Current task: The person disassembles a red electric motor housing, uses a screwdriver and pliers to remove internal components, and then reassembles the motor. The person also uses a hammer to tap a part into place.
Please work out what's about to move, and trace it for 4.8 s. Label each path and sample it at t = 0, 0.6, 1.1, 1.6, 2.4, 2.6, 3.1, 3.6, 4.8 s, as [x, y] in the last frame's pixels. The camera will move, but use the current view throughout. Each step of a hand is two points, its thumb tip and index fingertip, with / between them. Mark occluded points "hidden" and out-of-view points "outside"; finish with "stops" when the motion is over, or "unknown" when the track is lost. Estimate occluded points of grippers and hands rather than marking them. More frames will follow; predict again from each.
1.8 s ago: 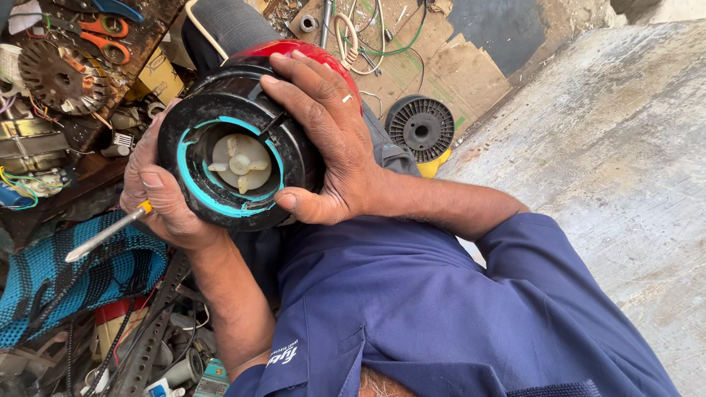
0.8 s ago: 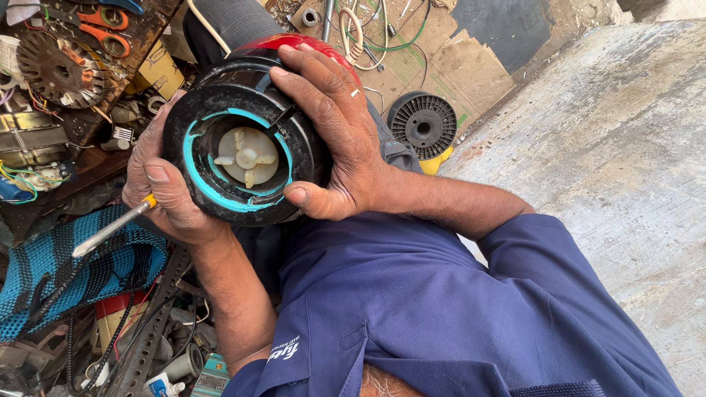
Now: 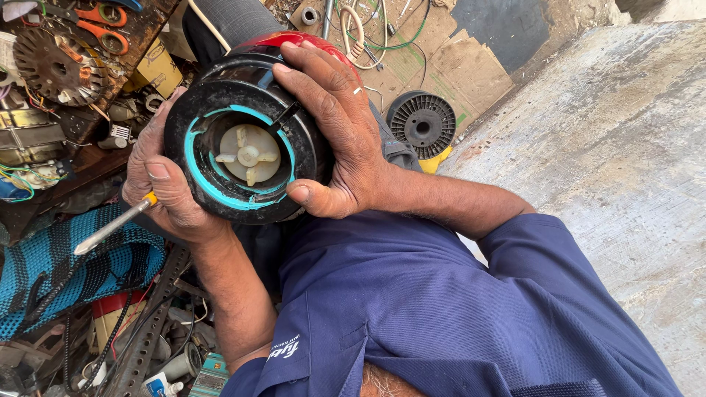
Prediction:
red and black motor housing: [257, 126] [222, 153] [329, 87] [343, 96] [320, 118] [305, 130] [273, 139] [275, 155] [231, 220]
green and yellow screwdriver: [149, 201] [129, 250] [154, 186] [280, 204] [285, 205] [292, 216] [283, 221] [277, 230] outside
cream plastic coupler: [249, 154] [227, 164] [372, 73] [432, 37] [356, 73] [330, 97] [241, 187] [249, 208] [238, 225]
left hand: [158, 159]/[172, 102] [123, 206]/[127, 124] [148, 156]/[180, 138] [285, 188]/[292, 191] [286, 189]/[277, 188] [279, 194]/[272, 188] [271, 194]/[265, 189] [275, 204]/[271, 209] outside/[104, 380]
right hand: [295, 188]/[286, 69] [271, 171]/[240, 42] [411, 28]/outside outside [404, 30]/outside [376, 60]/[317, 7] [268, 216]/[256, 138] [274, 233]/[269, 166] [280, 220]/[226, 129]

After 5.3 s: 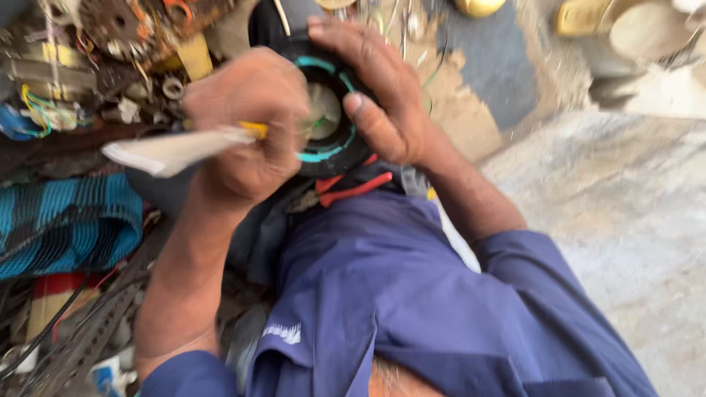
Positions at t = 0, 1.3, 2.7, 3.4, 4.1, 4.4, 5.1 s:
red and black motor housing: [320, 108] [270, 116] [241, 136] [244, 132] [240, 118] [282, 113] [301, 112]
green and yellow screwdriver: [252, 131] [147, 161] hidden hidden [96, 187] [184, 180] [211, 173]
cream plastic coupler: [321, 110] [214, 142] hidden hidden hidden [261, 127] [292, 121]
left hand: [279, 97]/[267, 115] [174, 144]/[194, 142] [167, 146]/[189, 130] [155, 146]/[177, 121] [101, 157]/[131, 142] [200, 146]/[212, 163] [238, 135]/[222, 169]
right hand: [353, 102]/[329, 30] [382, 87]/[375, 74] [336, 204]/[348, 171] [345, 198]/[354, 162] [365, 158]/[356, 137] [381, 114]/[361, 110] [392, 92]/[370, 102]

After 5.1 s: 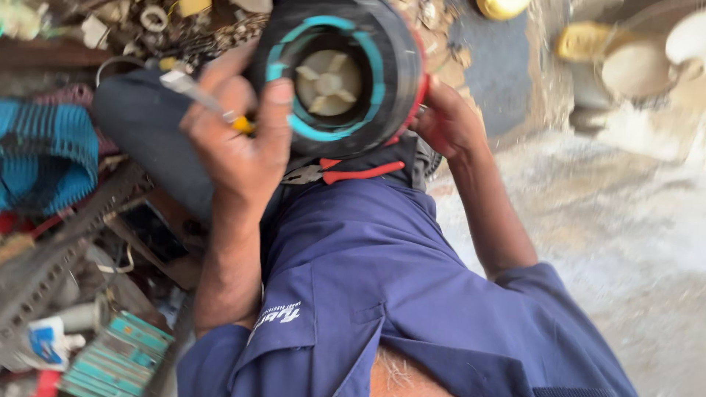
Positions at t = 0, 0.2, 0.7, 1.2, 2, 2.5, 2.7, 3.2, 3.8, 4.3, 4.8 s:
red and black motor housing: [340, 75] [314, 84] [340, 73] [338, 71] [343, 68] [347, 67] [350, 67] [355, 66] [357, 71] [368, 76] [379, 62]
green and yellow screwdriver: [240, 124] [220, 134] [242, 132] [313, 115] [305, 101] [322, 105] [325, 98] [331, 93] [340, 92] [310, 87] [299, 74]
cream plastic coupler: [328, 84] [288, 92] [339, 82] [348, 84] [342, 83] [346, 79] [351, 81] [362, 80] [356, 82] [344, 86] [336, 72]
left hand: [283, 85]/[251, 122] [266, 90]/[248, 114] [279, 73]/[261, 65] [317, 112]/[350, 61] [326, 95]/[346, 59] [328, 83]/[354, 68] [323, 96]/[349, 68] [347, 112]/[371, 48] [330, 92]/[356, 66] [333, 108]/[334, 63] [331, 97]/[320, 50]
right hand: [430, 76]/[401, 82] [418, 82]/[402, 74] [325, 151]/[396, 10] [324, 152]/[389, 21] [322, 151]/[387, 13] [326, 153]/[390, 18] [328, 151]/[394, 14] [339, 147]/[405, 13] [336, 151]/[403, 15] [337, 153]/[403, 16] [340, 146]/[405, 5]

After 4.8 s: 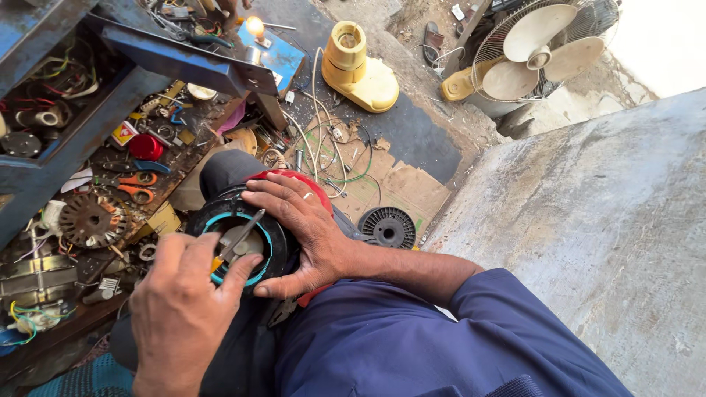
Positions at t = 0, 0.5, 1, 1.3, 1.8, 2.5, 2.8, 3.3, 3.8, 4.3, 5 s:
green and yellow screwdriver: [216, 262] [228, 268] [215, 279] [259, 267] [261, 254] [252, 250] [257, 242] [190, 277] [199, 288] [224, 286] [216, 293]
cream plastic coupler: [243, 245] [245, 243] [251, 242] [247, 237] [249, 241] [253, 246] [257, 234] [258, 229] [250, 233] [254, 242] [252, 239]
left hand: [248, 262]/[224, 239] [256, 267]/[221, 245] [242, 275]/[213, 258] [252, 259]/[254, 253] [257, 259]/[258, 240] [235, 246]/[239, 240] [251, 235]/[242, 238] [201, 313]/[171, 262] [167, 329]/[167, 345] [207, 332]/[198, 336] [182, 339]/[175, 354]
right hand: [263, 294]/[249, 193] [270, 287]/[260, 188] [279, 286]/[269, 185] [274, 288]/[268, 185] [272, 279]/[261, 182] [278, 277]/[270, 176] [278, 278]/[271, 174] [283, 268]/[277, 170] [267, 234]/[228, 211] [285, 234]/[233, 223] [284, 227]/[237, 213]

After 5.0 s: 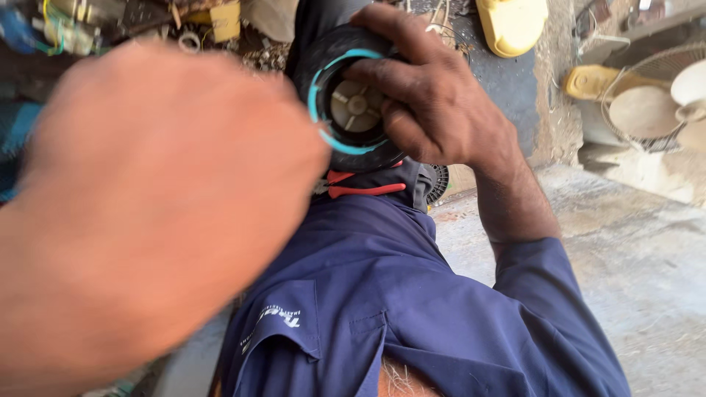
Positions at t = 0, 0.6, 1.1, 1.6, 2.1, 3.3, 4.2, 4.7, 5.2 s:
red and black motor housing: [355, 99] [350, 101] [366, 97] [376, 48] [372, 108] [364, 83] [357, 89] [360, 74] [342, 67]
green and yellow screwdriver: [299, 140] [290, 142] hidden hidden hidden [315, 143] [290, 96] [309, 88] [299, 97]
cream plastic coupler: [356, 106] [356, 105] [367, 101] [368, 100] [369, 100] [387, 68] [492, 3] hidden hidden
left hand: [254, 167]/[239, 177] [256, 147]/[239, 152] [290, 160]/[294, 147] [295, 155]/[300, 139] [263, 131]/[250, 147] [310, 148]/[290, 131] [338, 138]/[296, 88] [343, 122]/[306, 80] [330, 135]/[294, 87]
right hand: [397, 116]/[361, 66] [389, 113]/[356, 70] [389, 104]/[349, 69] [380, 92]/[360, 65] [419, 88]/[366, 75] [416, 66]/[382, 41] [544, 3]/outside unknown

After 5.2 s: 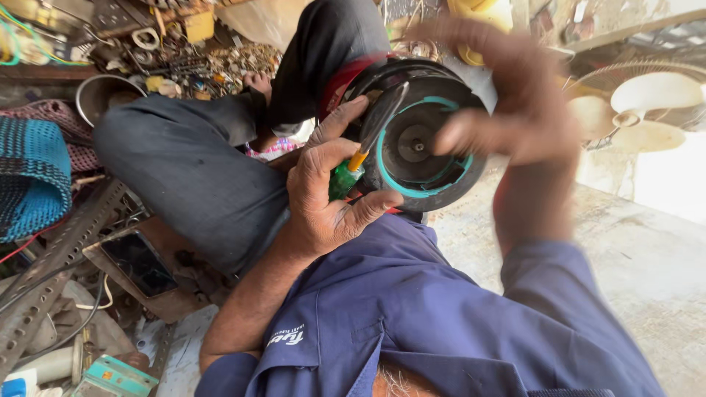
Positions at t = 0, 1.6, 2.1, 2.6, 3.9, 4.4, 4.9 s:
red and black motor housing: [408, 132] [417, 141] [421, 146] hidden [444, 149] [426, 146] [436, 138]
green and yellow screwdriver: [357, 161] [210, 211] [82, 269] hidden hidden hidden hidden
red-handled pliers: [367, 201] [367, 201] [367, 201] [367, 201] [244, 249] [319, 278] [419, 248]
left hand: [394, 202]/[353, 151] [216, 244]/[185, 237] [118, 242]/[91, 238] [224, 251]/[211, 238] [295, 282]/[308, 239] [319, 348]/[291, 259] [532, 199]/[480, 53]

